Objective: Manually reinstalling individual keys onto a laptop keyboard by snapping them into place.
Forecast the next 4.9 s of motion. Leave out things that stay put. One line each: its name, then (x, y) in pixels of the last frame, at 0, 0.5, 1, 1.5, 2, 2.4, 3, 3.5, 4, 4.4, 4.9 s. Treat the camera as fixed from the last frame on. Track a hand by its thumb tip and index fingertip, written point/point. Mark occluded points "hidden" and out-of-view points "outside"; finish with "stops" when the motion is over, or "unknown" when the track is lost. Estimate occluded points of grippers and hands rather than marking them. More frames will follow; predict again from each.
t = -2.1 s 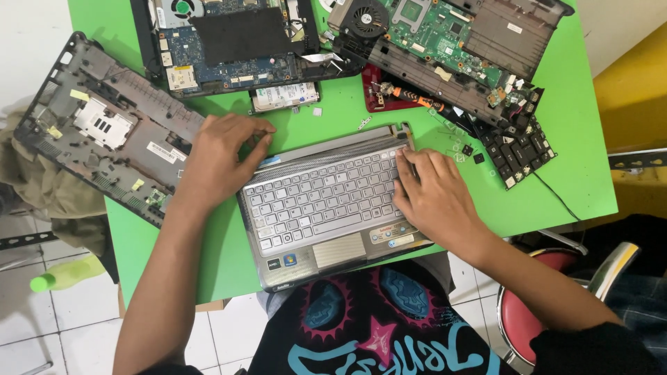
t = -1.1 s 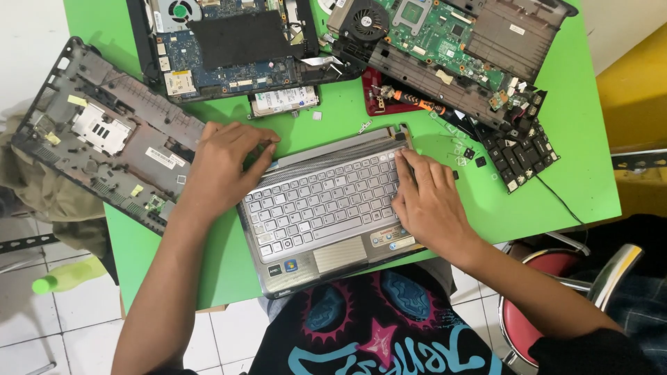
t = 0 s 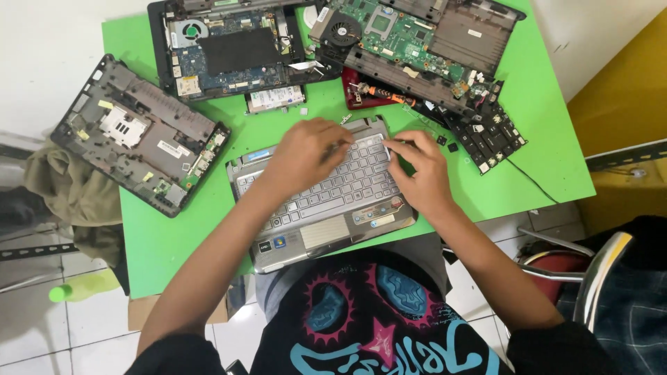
small silver keycap: (386, 144) (375, 138) (376, 138) (410, 107) (380, 138) (377, 142) (383, 134) (377, 134) (371, 136) stops
left hand: (347, 149)/(352, 145) (360, 141)/(357, 134) (360, 140)/(360, 133) (362, 135)/(361, 134) (375, 140)/(378, 134) (372, 144)/(373, 138) (367, 136)/(367, 133) (360, 129)/(359, 127) (360, 132)/(360, 129) (361, 134)/(360, 131) (362, 137)/(361, 134)
right hand: (396, 152)/(383, 142) (386, 155)/(378, 144) (386, 147)/(381, 143) (417, 105)/(413, 102) (381, 141)/(382, 136) (381, 147)/(382, 142) (386, 137)/(388, 130) (377, 140)/(375, 139) (378, 148)/(374, 145) (376, 151)/(381, 151) (372, 156)/(377, 155)

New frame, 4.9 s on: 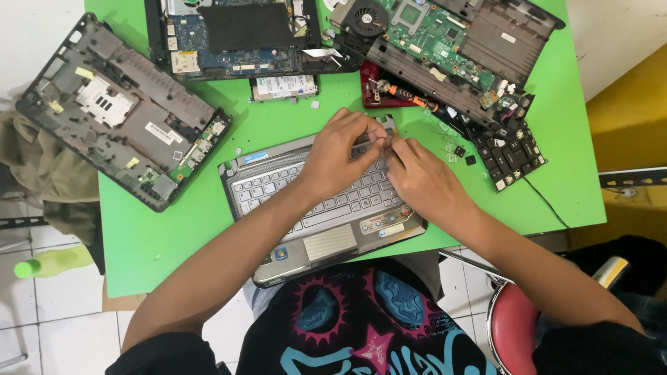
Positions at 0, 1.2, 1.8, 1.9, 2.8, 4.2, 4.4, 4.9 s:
left hand: (381, 143)/(381, 140) (376, 132)/(374, 130) (378, 136)/(376, 132) (377, 135)/(375, 132) (372, 148)/(367, 147) (374, 149)/(371, 146) (371, 152)/(369, 155) (358, 146)/(363, 140)
right hand: (388, 163)/(393, 162) (379, 152)/(383, 152) (379, 156)/(389, 158) (377, 156)/(384, 157) (386, 142)/(382, 139) (389, 156)/(386, 155) (382, 159)/(392, 160) (380, 152)/(389, 147)

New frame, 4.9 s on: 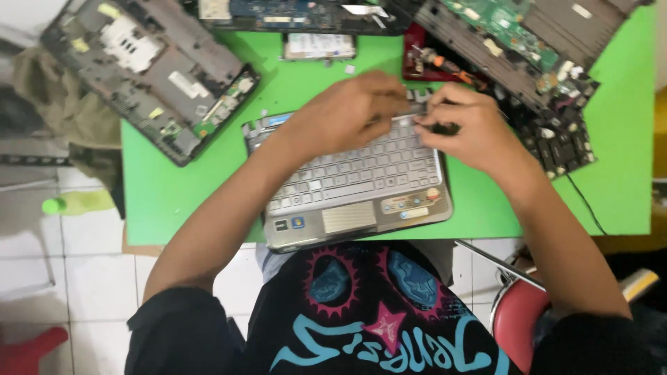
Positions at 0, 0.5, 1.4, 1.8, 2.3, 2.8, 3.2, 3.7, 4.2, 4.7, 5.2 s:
small silver keycap: (414, 120) (401, 122) (311, 154) (268, 169) (257, 170) (258, 168) (261, 167) (257, 173) (254, 175) hidden hidden
left hand: (395, 120)/(401, 113) (303, 80)/(318, 77) (292, 77)/(305, 70) (296, 81)/(306, 71) (299, 83)/(305, 74) stops
right hand: (415, 129)/(426, 125) (404, 125)/(406, 121) (270, 177)/(260, 176) (267, 175)/(268, 162) (258, 169)/(259, 165) (257, 170)/(263, 163) (263, 165)/(265, 163) (256, 169)/(261, 167) (255, 174)/(256, 175) (271, 181)/(262, 174) (274, 185)/(269, 174)

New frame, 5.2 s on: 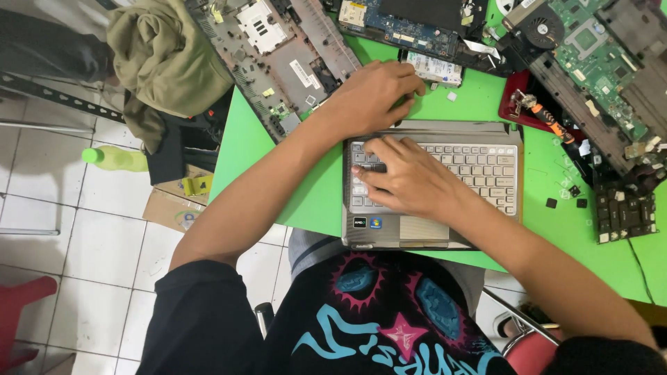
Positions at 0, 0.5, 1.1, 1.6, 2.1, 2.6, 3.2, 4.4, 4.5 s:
small silver keycap: (451, 96) (451, 96) (451, 96) (454, 94) (453, 94) (487, 82) (477, 120) (494, 123) (482, 126)
left hand: (414, 99)/(420, 94) (416, 91)/(425, 88) (412, 86)/(421, 85) (409, 85)/(418, 81) (427, 92)/(437, 86) (429, 80)/(437, 82) (419, 102)/(429, 93) (422, 103)/(419, 103) (422, 104)/(420, 103)
right hand: (365, 184)/(362, 172) (373, 172)/(358, 167) (364, 172)/(363, 169) (456, 95)/(457, 89) (454, 98)/(454, 92) (490, 84)/(489, 71) (474, 123)/(478, 114) (505, 128)/(486, 114) (494, 129)/(470, 120)

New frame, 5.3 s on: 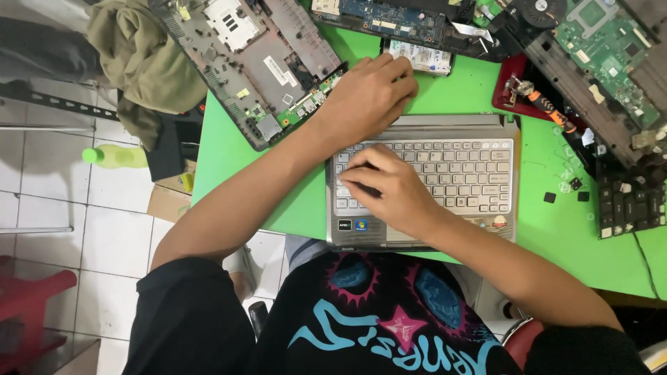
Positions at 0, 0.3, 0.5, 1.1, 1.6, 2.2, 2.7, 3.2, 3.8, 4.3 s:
right hand: (344, 181)/(339, 176) (345, 185)/(343, 176) (348, 184)/(345, 178) (348, 182)/(345, 181) (350, 184)/(345, 181) (348, 189)/(344, 184) (348, 193)/(348, 190) (348, 191)/(349, 187) (347, 193)/(352, 194) (345, 190)/(352, 186)

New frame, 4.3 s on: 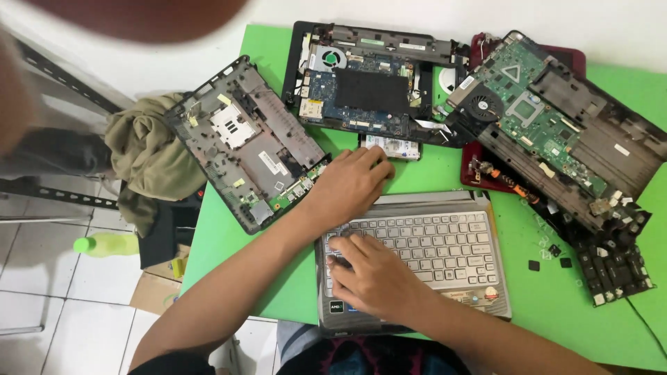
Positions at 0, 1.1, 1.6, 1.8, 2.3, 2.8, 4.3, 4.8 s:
left hand: (388, 176)/(387, 172) (386, 178)/(388, 174) (386, 178)/(387, 174) (388, 178)/(387, 174) (387, 178)/(386, 176) (387, 189)/(393, 174) (408, 214)/(408, 200) (405, 211)/(410, 201)
right hand: (334, 273)/(340, 268) (338, 269)/(327, 257) (339, 269)/(330, 259) (339, 273)/(334, 264) (335, 273)/(339, 267) (368, 241)/(362, 235) (477, 193)/(476, 187) (477, 223)/(474, 216)

